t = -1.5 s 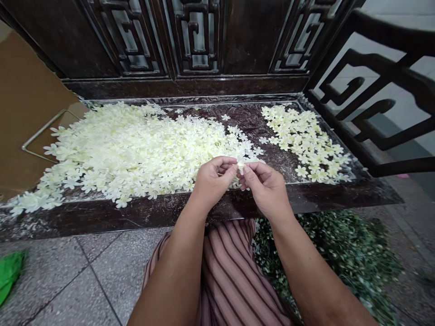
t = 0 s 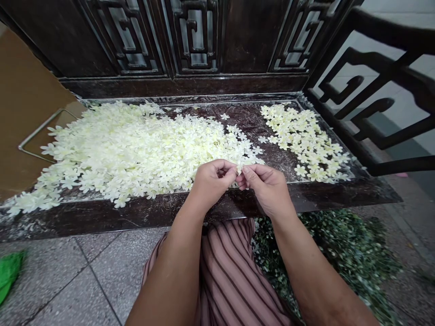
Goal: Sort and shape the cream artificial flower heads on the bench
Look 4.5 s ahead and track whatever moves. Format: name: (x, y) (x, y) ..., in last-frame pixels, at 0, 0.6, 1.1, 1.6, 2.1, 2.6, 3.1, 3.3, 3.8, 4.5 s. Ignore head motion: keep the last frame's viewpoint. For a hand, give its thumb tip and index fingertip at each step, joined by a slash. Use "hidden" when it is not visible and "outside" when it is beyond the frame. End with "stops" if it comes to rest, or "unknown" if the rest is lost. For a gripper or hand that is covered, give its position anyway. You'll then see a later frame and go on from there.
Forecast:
cream artificial flower head: (239, 169) (240, 168) (238, 169) (244, 171) (250, 175) (243, 179) (245, 173) stops
left hand: (238, 171)/(239, 173) (239, 168)/(237, 168) (235, 170)/(236, 172) (229, 168)/(229, 169) (227, 169)/(225, 170) (228, 169)/(232, 171) (239, 170)/(246, 166) (240, 170)/(246, 165) stops
right hand: (240, 168)/(240, 178) (242, 170)/(243, 176) (240, 173)/(242, 178) (245, 172)/(246, 177) (250, 169)/(261, 175) (247, 173)/(242, 175) (244, 169)/(247, 175) (243, 168)/(247, 177) (243, 169)/(244, 175) (241, 169)/(243, 174)

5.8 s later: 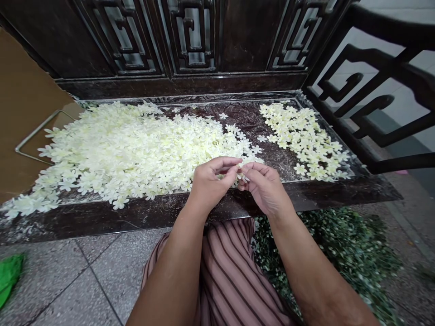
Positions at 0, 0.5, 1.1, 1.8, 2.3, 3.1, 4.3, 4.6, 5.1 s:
left hand: (236, 169)/(243, 162) (237, 170)/(242, 163) (241, 173)/(243, 165) (222, 160)/(225, 152) (241, 170)/(245, 166) (238, 167)/(239, 169) (239, 170)/(237, 177) stops
right hand: (240, 169)/(242, 174) (239, 170)/(241, 174) (240, 171)/(242, 175) (243, 164)/(241, 160) (246, 162)/(244, 160) (244, 170)/(246, 172) stops

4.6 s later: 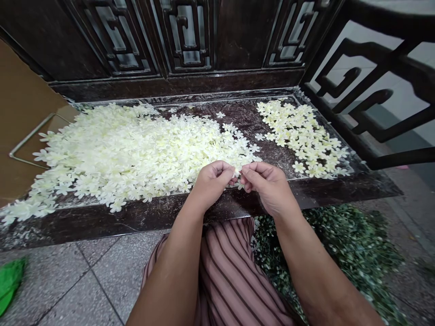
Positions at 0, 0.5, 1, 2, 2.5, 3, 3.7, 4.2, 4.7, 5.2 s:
left hand: (235, 169)/(235, 177) (237, 169)/(235, 177) (237, 169)/(235, 177) (237, 169)/(235, 176) (243, 170)/(243, 171) (242, 168)/(237, 169) (243, 172)/(237, 174) (241, 171)/(235, 175) (240, 172)/(236, 175) (241, 168)/(243, 165)

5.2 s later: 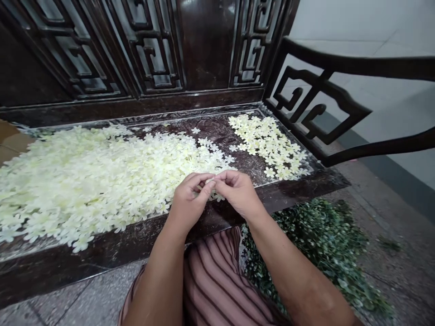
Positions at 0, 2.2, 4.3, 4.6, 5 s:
left hand: (215, 182)/(217, 178) (163, 167)/(183, 155) (135, 189)/(166, 157) (137, 185)/(170, 158) (150, 180)/(163, 155)
right hand: (211, 183)/(215, 185) (153, 169)/(162, 161) unknown

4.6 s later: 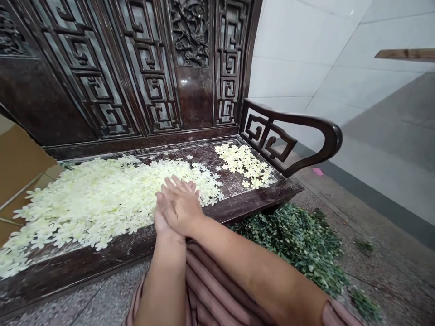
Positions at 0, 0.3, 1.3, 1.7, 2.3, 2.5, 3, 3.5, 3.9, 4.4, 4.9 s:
cream artificial flower head: hidden hidden hidden hidden hidden hidden hidden (181, 195) (192, 186) (191, 190) (190, 190)
left hand: (159, 186)/(176, 172) (166, 183)/(171, 171) (154, 187)/(178, 170) (144, 188)/(170, 170) (157, 187)/(171, 177) (154, 188)/(174, 178) (155, 189)/(174, 176) (173, 190)/(182, 184) (190, 188)/(192, 184) (191, 186)/(189, 190) (191, 189)/(189, 189)
right hand: (151, 199)/(159, 183) (154, 180)/(160, 174) (158, 181)/(169, 165) (152, 189)/(159, 169) (146, 197)/(154, 183) (160, 181)/(165, 177) (155, 196)/(164, 178) (183, 186)/(182, 178) (190, 192)/(189, 193) (193, 191)/(193, 193) (191, 193)/(193, 193)

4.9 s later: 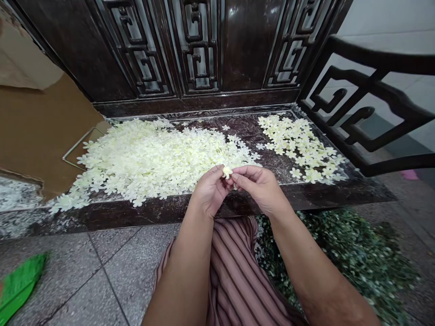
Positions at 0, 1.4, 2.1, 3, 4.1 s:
cream artificial flower head: (227, 171) (232, 180) (244, 175) (250, 176) (280, 179)
left hand: (228, 168)/(225, 169) (228, 174)/(227, 169) (244, 171)/(241, 180) (258, 174)/(253, 186) (283, 196)/(278, 177)
right hand: (230, 176)/(230, 175) (239, 185)/(233, 183) (246, 176)/(245, 178) (274, 147)/(278, 140) (308, 171)/(315, 162)

